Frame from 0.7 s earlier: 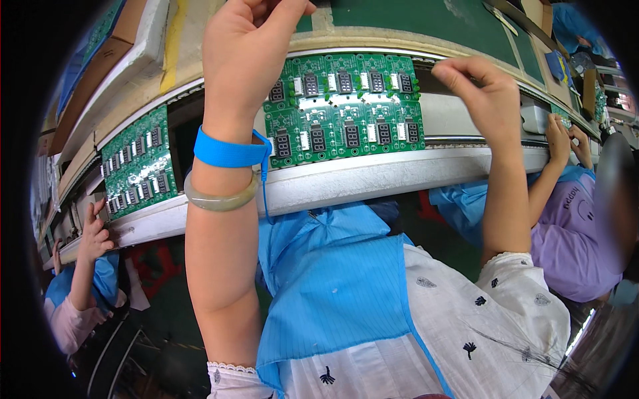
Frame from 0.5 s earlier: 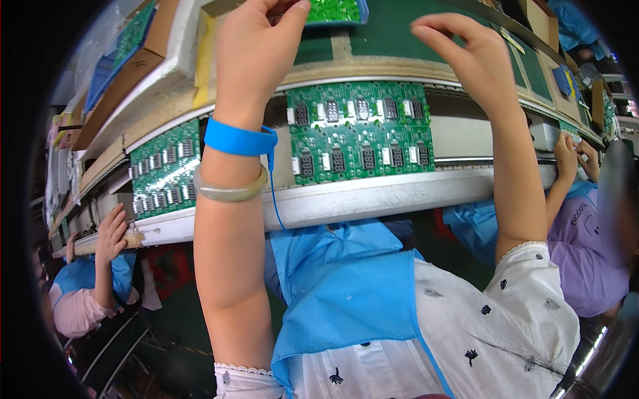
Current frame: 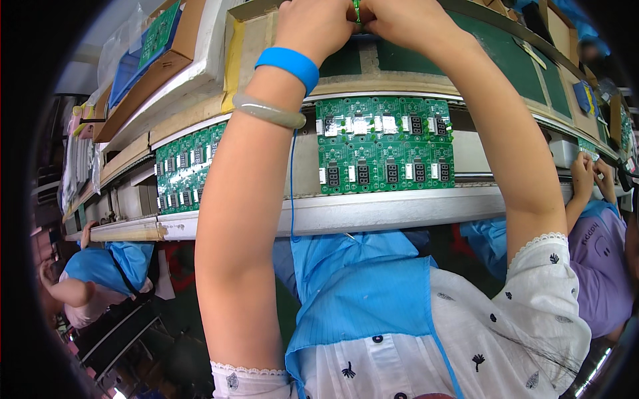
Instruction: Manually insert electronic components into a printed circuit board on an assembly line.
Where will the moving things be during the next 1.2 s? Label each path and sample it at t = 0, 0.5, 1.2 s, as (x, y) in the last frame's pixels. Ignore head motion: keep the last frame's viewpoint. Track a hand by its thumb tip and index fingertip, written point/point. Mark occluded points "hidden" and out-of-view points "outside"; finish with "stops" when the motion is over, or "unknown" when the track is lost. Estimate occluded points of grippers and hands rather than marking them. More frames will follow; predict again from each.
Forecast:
left hand: (353, 23)/(350, 22) (353, 6)/(354, 5) (314, 110)/(318, 97)
right hand: (381, 18)/(384, 20) outside (373, 103)/(364, 84)

